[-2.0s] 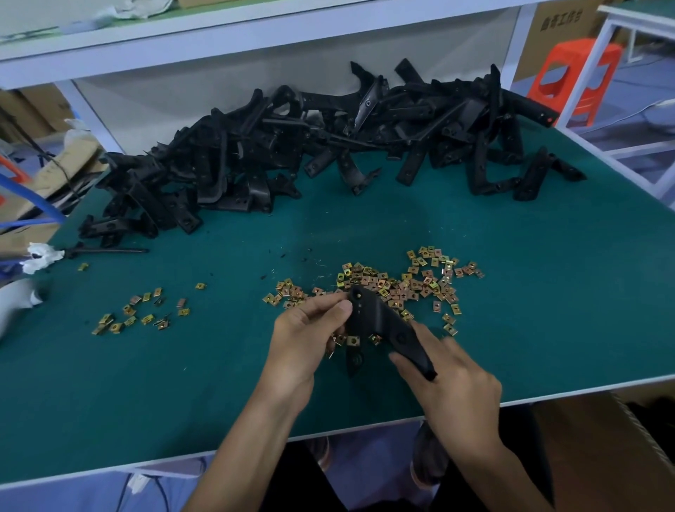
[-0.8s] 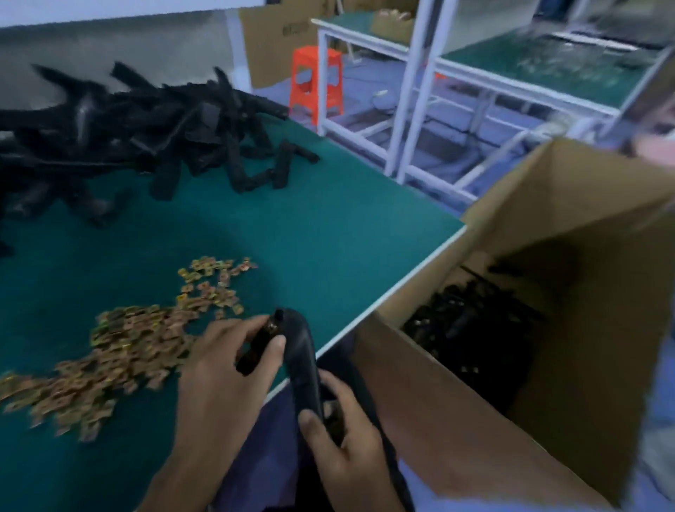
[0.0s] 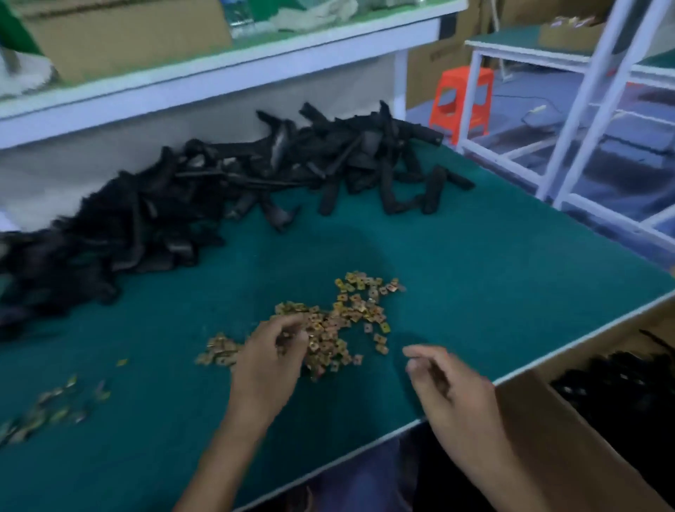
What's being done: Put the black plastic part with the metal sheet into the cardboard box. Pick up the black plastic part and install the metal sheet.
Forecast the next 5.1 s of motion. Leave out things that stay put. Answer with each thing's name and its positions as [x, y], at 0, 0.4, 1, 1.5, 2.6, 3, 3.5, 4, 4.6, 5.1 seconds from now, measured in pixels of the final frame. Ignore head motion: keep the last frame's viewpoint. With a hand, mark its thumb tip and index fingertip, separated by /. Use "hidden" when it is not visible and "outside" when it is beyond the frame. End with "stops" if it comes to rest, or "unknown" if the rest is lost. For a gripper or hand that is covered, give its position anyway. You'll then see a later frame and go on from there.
black plastic bracket: [174, 251] [176, 244] [172, 222] [277, 357] [327, 343] [323, 346] [330, 344] [327, 346] stops
brass metal clip: hidden hidden hidden hidden hidden [253, 311] [282, 360] [290, 371] stops
left hand: [303, 334]/[309, 322] [209, 265]/[178, 256] [186, 242]/[188, 254] [261, 341]/[298, 373] [273, 317]/[276, 317] [256, 307]/[261, 302] [275, 365]/[284, 353] [287, 379]/[294, 364] [280, 379]/[287, 368] [286, 375]/[287, 365]
right hand: [409, 367]/[399, 358] [370, 350]/[365, 352] [365, 353]/[363, 354] [342, 381]/[367, 308] [353, 376]/[365, 356] [353, 377]/[365, 355] [352, 372]/[370, 351] [351, 378]/[366, 355] [351, 377]/[365, 357] [346, 374]/[363, 361]

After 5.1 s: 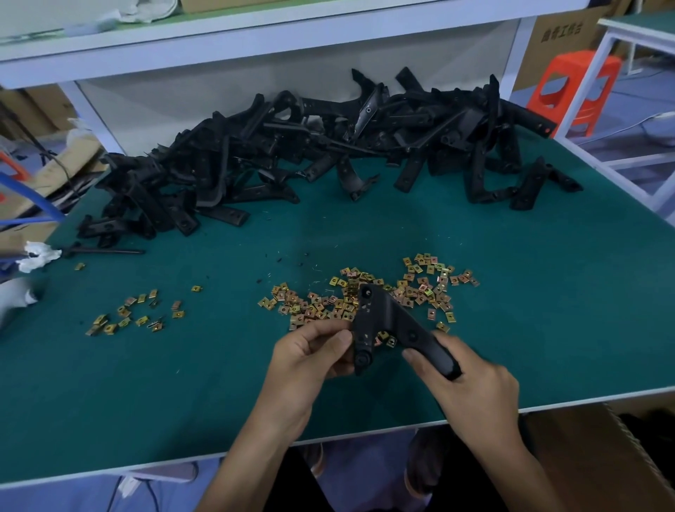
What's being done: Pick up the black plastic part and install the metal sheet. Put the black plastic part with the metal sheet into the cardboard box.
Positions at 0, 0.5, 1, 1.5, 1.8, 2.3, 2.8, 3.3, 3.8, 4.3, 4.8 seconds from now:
black plastic bracket: [401, 321] [396, 331] [407, 318] [404, 320] [400, 320] [400, 322] [399, 325] [406, 322] [584, 447] hidden hidden
brass metal clip: [350, 333] [353, 345] [366, 333] [362, 337] [362, 338] [361, 340] [360, 344] [366, 336] hidden hidden hidden
brass metal clip: hidden hidden hidden [336, 281] [351, 300] [355, 304] [354, 308] [371, 303] [552, 394] hidden hidden
left hand: [347, 337]/[350, 328] [355, 352]/[347, 317] [341, 280]/[355, 284] [334, 279]/[333, 280] [345, 306]/[349, 303] [353, 310]/[367, 294] [354, 310]/[357, 277] [374, 302]/[381, 267] [531, 394]/[553, 396] [500, 401]/[525, 388] [299, 249]/[302, 242]
right hand: [409, 351]/[425, 344] [410, 358]/[421, 346] [412, 349]/[434, 328] [415, 352]/[425, 338] [407, 350]/[423, 337] [413, 355]/[424, 341] [406, 352]/[420, 344] [412, 349]/[428, 342] outside/[613, 483] [634, 484]/[649, 463] [439, 346]/[429, 338]

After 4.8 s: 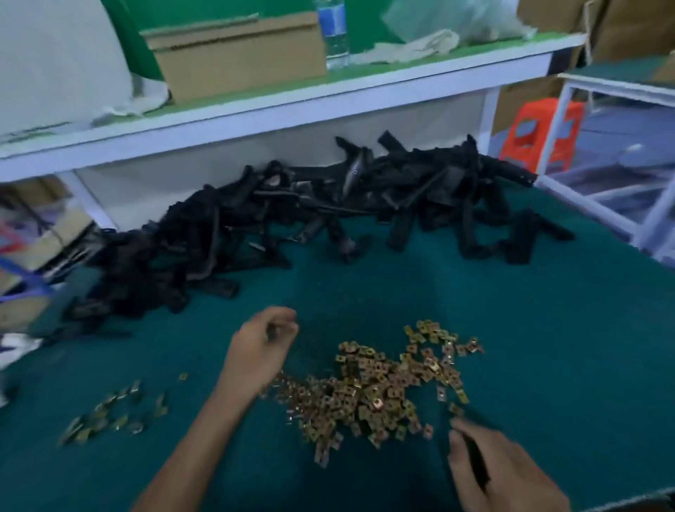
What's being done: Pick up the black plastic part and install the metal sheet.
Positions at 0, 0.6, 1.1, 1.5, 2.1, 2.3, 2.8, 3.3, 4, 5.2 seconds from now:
black plastic bracket: hidden [253, 216] [462, 368] [433, 374] [393, 414] [391, 419] [390, 427] [393, 430] [395, 424] [393, 421]
brass metal clip: hidden hidden hidden hidden [332, 357] [343, 383] [347, 391] [345, 401] [347, 408] [355, 400]
left hand: [293, 326]/[296, 318] [253, 263]/[257, 262] [448, 475]/[442, 435] [334, 354]/[341, 346] [323, 356]/[336, 350] [338, 386]/[341, 382] [341, 395]/[350, 386] [343, 402]/[351, 395] [370, 427]/[366, 387] [364, 351]/[367, 342]
right hand: [455, 438]/[442, 428] [450, 430]/[437, 437] [435, 439]/[422, 416] [450, 417]/[449, 389] [419, 437]/[433, 455] [418, 441]/[432, 458] [419, 443]/[425, 452] [422, 437]/[428, 448] [429, 425]/[451, 456] [427, 428]/[434, 440]

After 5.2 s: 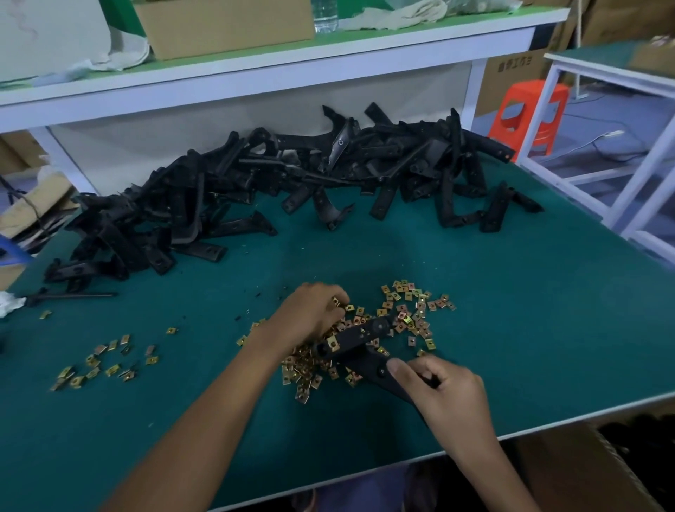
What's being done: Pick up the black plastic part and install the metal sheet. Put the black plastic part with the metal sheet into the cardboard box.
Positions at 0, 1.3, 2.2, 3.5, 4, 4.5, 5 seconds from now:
black plastic bracket: [367, 360] [370, 365] [369, 366] [470, 406] outside hidden hidden
brass metal clip: [333, 343] [334, 349] [329, 357] hidden outside hidden hidden
brass metal clip: [337, 302] [358, 313] [359, 326] [460, 360] outside hidden hidden
left hand: [344, 308]/[347, 301] [350, 312]/[360, 305] [352, 327]/[362, 322] [473, 369]/[466, 348] outside [367, 331]/[375, 322] [230, 257]/[212, 246]
right hand: [395, 364]/[402, 377] [392, 362]/[401, 381] [391, 359]/[405, 386] [488, 426]/[489, 437] outside [486, 392]/[480, 381] [398, 366]/[387, 354]

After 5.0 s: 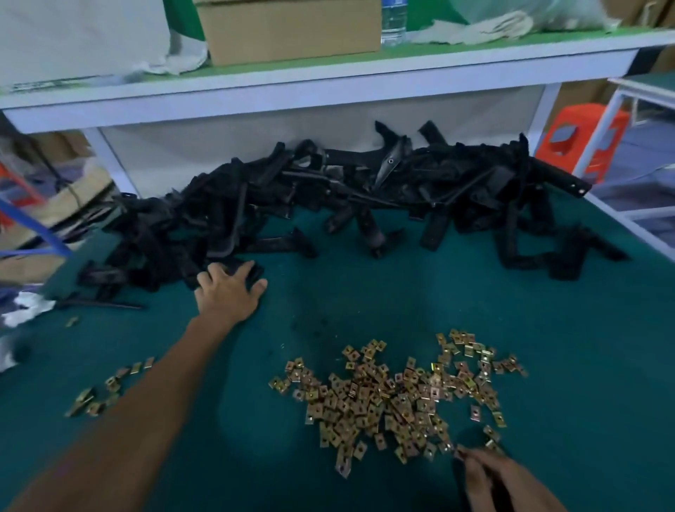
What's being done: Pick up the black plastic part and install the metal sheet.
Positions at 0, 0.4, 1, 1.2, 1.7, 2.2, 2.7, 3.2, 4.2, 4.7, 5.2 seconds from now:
black plastic bracket: [234, 268] [220, 262] [240, 331] [350, 400] [497, 403] [489, 415] [466, 419] [460, 417] [458, 415] [465, 409] [463, 412]
brass metal clip: hidden hidden hidden hidden hidden [388, 341] [404, 390] [410, 411] [409, 412] [412, 402] [411, 406]
left hand: [265, 279]/[246, 263] [249, 276]/[241, 276] [260, 368]/[249, 340] [378, 479]/[340, 393] [415, 418]/[430, 408] [386, 339]/[388, 337] [394, 391]/[406, 383] [410, 418]/[414, 404] [429, 427]/[402, 432] [339, 349]/[343, 348] [399, 364]/[400, 363]
right hand: [457, 441]/[440, 420] [460, 431]/[441, 412] [469, 463]/[457, 464] [438, 478]/[433, 472] [479, 434]/[475, 418] [482, 441]/[479, 416] [465, 451]/[460, 431] [457, 455]/[451, 433] [456, 453]/[454, 434] [460, 448]/[462, 442] [460, 453]/[458, 436]

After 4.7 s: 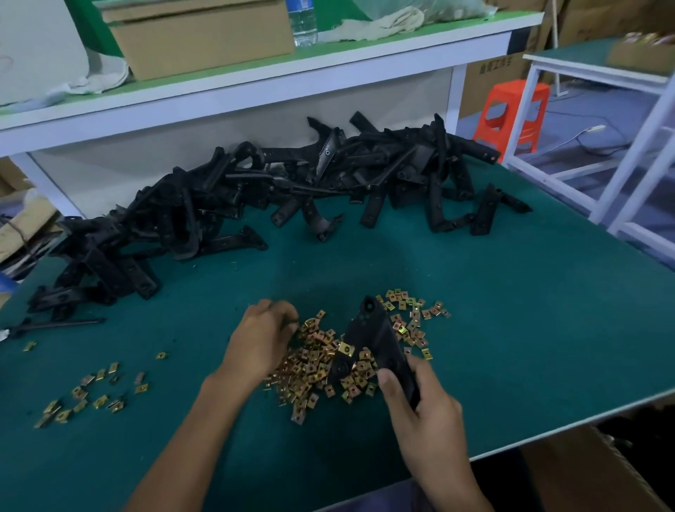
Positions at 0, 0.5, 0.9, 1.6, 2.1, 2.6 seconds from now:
black plastic bracket: [386, 344] [384, 346] [381, 349] [382, 350] [475, 392] outside
brass metal clip: [346, 348] [345, 352] [341, 357] [342, 357] [572, 426] outside
brass metal clip: hidden [326, 320] [345, 319] [353, 323] [452, 342] outside
left hand: [291, 324]/[296, 323] [324, 315]/[328, 317] [341, 312]/[348, 321] [370, 325]/[362, 337] [468, 371]/[457, 339] [624, 476]/[617, 481]
right hand: [384, 376]/[390, 373] [384, 379]/[387, 370] [378, 379]/[384, 375] [382, 378]/[385, 369] [462, 438]/[464, 399] outside

